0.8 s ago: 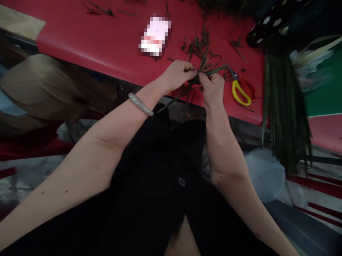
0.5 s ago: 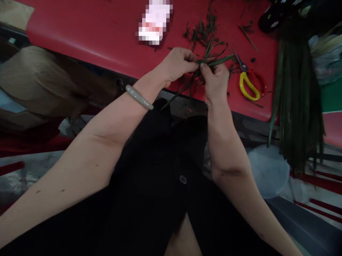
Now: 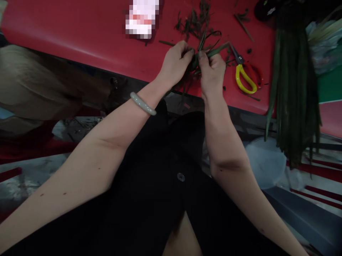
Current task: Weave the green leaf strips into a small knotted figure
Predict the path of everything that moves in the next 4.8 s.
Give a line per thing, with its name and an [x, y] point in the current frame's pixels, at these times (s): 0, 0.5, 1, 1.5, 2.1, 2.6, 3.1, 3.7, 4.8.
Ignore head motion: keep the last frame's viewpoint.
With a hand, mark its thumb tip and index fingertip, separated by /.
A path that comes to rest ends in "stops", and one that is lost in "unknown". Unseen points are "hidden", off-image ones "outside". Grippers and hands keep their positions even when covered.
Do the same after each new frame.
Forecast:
left hand: [191, 51]/[188, 57] [187, 49]/[188, 54] [189, 54]/[191, 59] [190, 57]/[192, 60] [191, 51]/[189, 58] [194, 57]/[193, 63] [194, 49]/[189, 58] [188, 48]/[186, 55] [197, 53]/[191, 56]
right hand: [201, 49]/[198, 59] [196, 58]/[197, 69] [194, 63]/[196, 69] [196, 62]/[199, 68] [197, 63]/[198, 70] [204, 60]/[203, 63] [204, 56]/[199, 67] [210, 55]/[204, 67] [189, 122]/[182, 121]

